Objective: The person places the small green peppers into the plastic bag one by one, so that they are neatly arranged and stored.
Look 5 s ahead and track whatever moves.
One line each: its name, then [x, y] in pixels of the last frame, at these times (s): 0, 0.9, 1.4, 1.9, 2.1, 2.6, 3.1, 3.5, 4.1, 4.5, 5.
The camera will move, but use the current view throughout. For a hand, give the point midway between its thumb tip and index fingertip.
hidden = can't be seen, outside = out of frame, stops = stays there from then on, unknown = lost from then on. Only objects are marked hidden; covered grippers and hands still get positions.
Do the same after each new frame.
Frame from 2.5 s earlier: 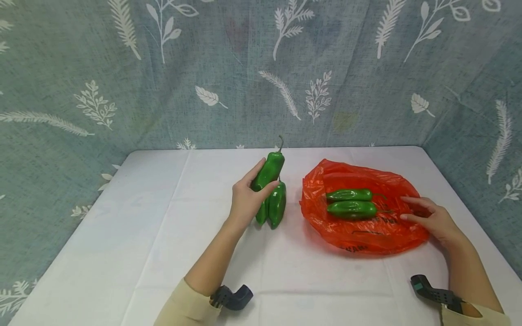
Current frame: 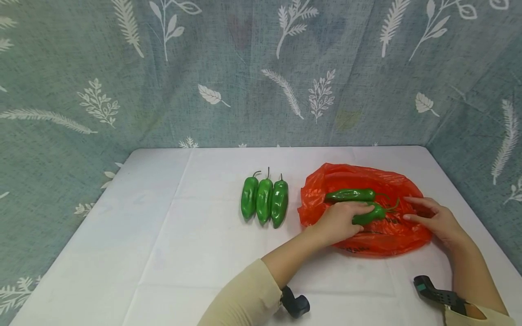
small green pepper: [365, 216] [360, 222] [356, 222] stops
left hand: [359, 216] [359, 214] [364, 208] [371, 209] [370, 208] [355, 206] [332, 202] [310, 194] [276, 177] [262, 172] [250, 175]

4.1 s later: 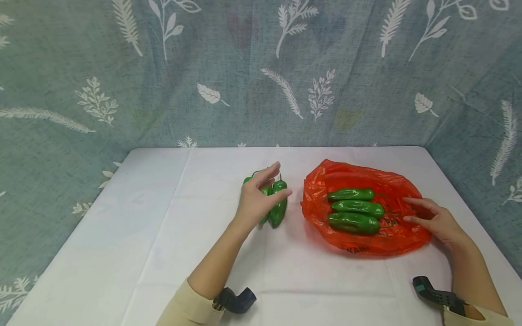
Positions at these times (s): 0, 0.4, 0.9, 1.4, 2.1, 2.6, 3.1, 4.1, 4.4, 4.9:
small green pepper: [247, 182] [247, 182] [247, 182] [248, 192] [246, 193] [244, 191] [244, 191] [250, 184] [253, 183] [259, 178]
left hand: [276, 177] [262, 172] [249, 174] [244, 182] [236, 184] [234, 185] [235, 184] [243, 177] [246, 178] [253, 173]

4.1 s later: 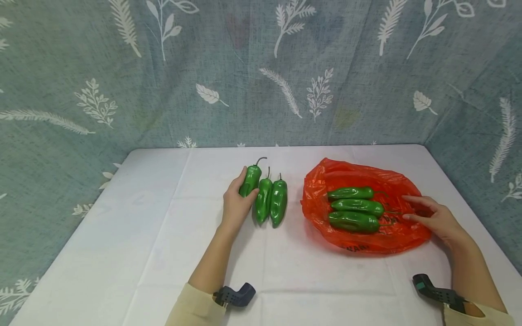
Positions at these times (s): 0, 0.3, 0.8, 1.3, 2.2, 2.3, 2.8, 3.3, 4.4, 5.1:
small green pepper: [250, 184] [252, 182] [258, 177] [272, 172] [308, 169] [314, 169] [342, 168] [368, 175] [358, 193] [356, 193]
left hand: [242, 177] [246, 177] [252, 173] [267, 170] [302, 167] [307, 168] [335, 166] [357, 175] [348, 190] [348, 188]

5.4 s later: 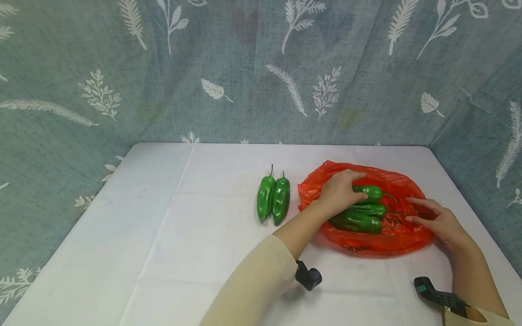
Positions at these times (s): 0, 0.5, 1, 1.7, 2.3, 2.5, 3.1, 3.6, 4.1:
left hand: [357, 185] [364, 180] [358, 173] [328, 159] [292, 151] [281, 152] [263, 159] [256, 169] [253, 174]

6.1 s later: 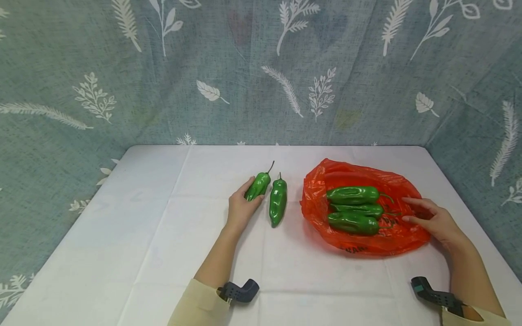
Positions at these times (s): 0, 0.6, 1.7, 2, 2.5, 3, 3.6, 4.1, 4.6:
small green pepper: [257, 188] [257, 183] [274, 170] [280, 166] [300, 164] [321, 169] [351, 176] [371, 193] [361, 204]
left hand: [249, 185] [250, 180] [266, 169] [273, 165] [292, 164] [313, 170] [342, 176] [360, 192] [352, 202]

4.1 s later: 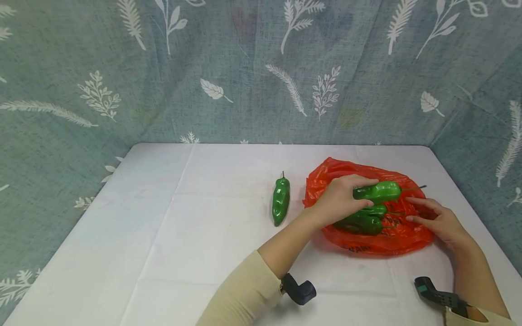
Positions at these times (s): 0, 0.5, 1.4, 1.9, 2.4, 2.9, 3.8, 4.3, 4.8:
small green pepper: [375, 193] [365, 203] [363, 207] stops
left hand: [364, 192] [356, 202] [353, 204] [354, 201] [360, 195] [361, 195] [323, 191] [296, 190] [284, 195]

